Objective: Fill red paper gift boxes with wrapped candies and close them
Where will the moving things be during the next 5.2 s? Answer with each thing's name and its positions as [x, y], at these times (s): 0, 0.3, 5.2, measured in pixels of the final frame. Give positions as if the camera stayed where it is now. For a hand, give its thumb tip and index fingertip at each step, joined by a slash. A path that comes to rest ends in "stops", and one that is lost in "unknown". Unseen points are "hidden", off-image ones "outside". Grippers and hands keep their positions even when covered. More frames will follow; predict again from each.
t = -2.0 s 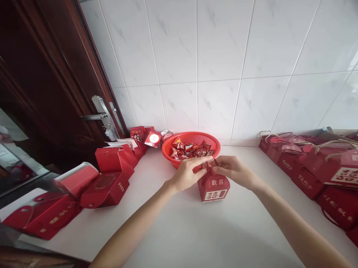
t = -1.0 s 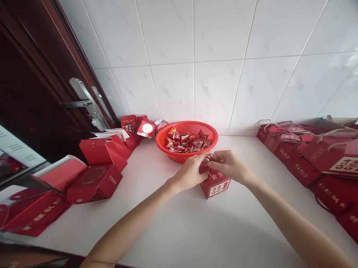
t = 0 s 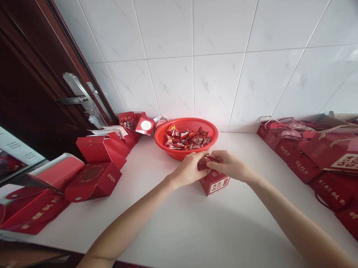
left hand: [207, 169]/[213, 160] [208, 167]/[213, 153] [98, 162]/[102, 155]

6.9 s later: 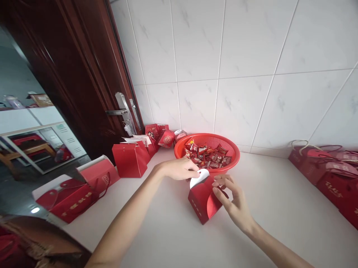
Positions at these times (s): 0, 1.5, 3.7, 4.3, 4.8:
red gift box with round gold emblem and white interior: [205, 198] [202, 200] [208, 191] stops
left hand: [199, 175]/[189, 180] [189, 192]/[209, 181] [206, 155]/[207, 154] [206, 154]/[210, 147] [207, 147]/[210, 145]
right hand: [215, 185]/[213, 188] [201, 215]/[200, 200] [221, 151]/[220, 152] [212, 145]/[212, 147] [215, 142]/[214, 144]

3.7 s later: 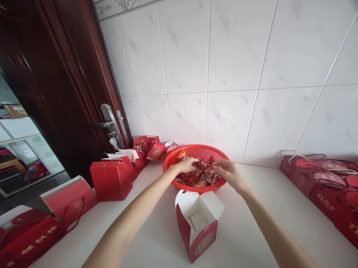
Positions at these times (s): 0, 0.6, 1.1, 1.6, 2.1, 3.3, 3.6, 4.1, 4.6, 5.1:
handful of red wrapped candies: hidden [202, 163] [206, 162] [207, 162] [206, 163] [212, 155] stops
orange and cream candy packet: hidden [196, 185] [196, 185] [196, 185] [196, 185] [196, 185] [196, 185] [196, 185] [195, 167] [194, 170]
left hand: [198, 169]/[199, 168] [198, 169]/[203, 161] [199, 161]/[202, 158] [200, 158]/[200, 159] [201, 158]/[200, 164] [195, 190]/[202, 178] [197, 188]/[207, 176] [200, 166]/[202, 160] [198, 158]/[199, 158] [200, 190]/[202, 183]
right hand: [212, 166]/[212, 168] [204, 159]/[204, 161] [207, 156]/[206, 158] [207, 157]/[206, 158] [204, 158]/[203, 158] [214, 152]/[216, 153] stops

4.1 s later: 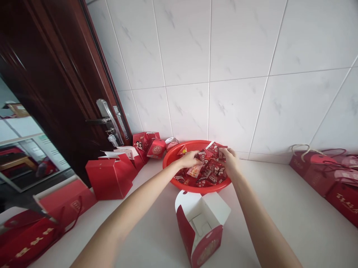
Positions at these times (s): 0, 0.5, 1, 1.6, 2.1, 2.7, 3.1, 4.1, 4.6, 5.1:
orange and cream candy packet: [195, 170] [196, 165] [195, 168] [193, 174] [193, 174] [193, 174] [193, 174] [195, 168] [195, 166] [205, 163]
left hand: [202, 163]/[204, 157] [201, 155]/[201, 154] [203, 189]/[204, 181] [206, 171]/[210, 166] [204, 157]/[201, 157] [206, 148]/[203, 155] [207, 149]/[201, 156] unknown
right hand: [219, 148]/[221, 150] [218, 149]/[219, 149] [218, 149]/[220, 150] [219, 148]/[221, 149] [220, 148]/[222, 149] [220, 148]/[221, 149] [220, 148]/[221, 148] [218, 148]/[220, 149] [219, 148]/[220, 149] [211, 149]/[213, 153]

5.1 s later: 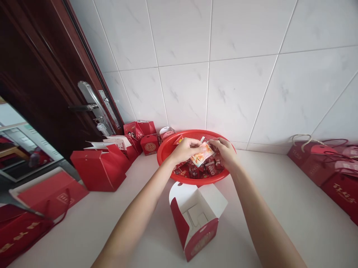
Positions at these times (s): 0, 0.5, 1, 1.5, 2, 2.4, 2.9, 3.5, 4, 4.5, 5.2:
handful of red wrapped candies: [214, 145] [212, 145] [217, 141] [216, 140] [216, 140] [215, 140] [218, 140] [218, 140] [219, 140] [219, 139] [222, 139]
orange and cream candy packet: [202, 154] [197, 153] [201, 143] [201, 147] [192, 138] [193, 137] [198, 138] [197, 139] [199, 140] [199, 139] [192, 174]
left hand: [210, 149]/[205, 153] [205, 145]/[203, 150] [204, 148]/[202, 140] [206, 148]/[206, 146] [195, 138]/[194, 138] [199, 139]/[198, 137] [196, 134]/[198, 139] [197, 136]/[199, 139] [197, 137]/[199, 141] [196, 139]/[196, 141] [196, 156]/[198, 156]
right hand: [209, 140]/[211, 143] [204, 148]/[209, 140] [210, 142]/[216, 136] [208, 143]/[215, 136] [210, 142]/[215, 139] [211, 143]/[213, 142] [213, 142]/[215, 141] [212, 141]/[216, 141] [212, 141]/[216, 141] [211, 141]/[217, 140] [215, 139]/[220, 140]

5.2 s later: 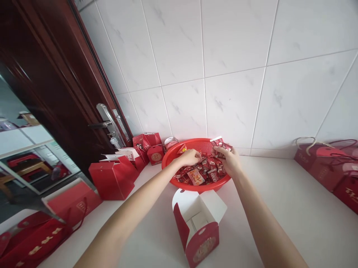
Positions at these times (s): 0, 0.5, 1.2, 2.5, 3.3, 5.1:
left hand: [199, 163]/[200, 164] [195, 177]/[203, 163] [197, 180]/[201, 173] [205, 148]/[207, 148] [210, 147]/[208, 146] unknown

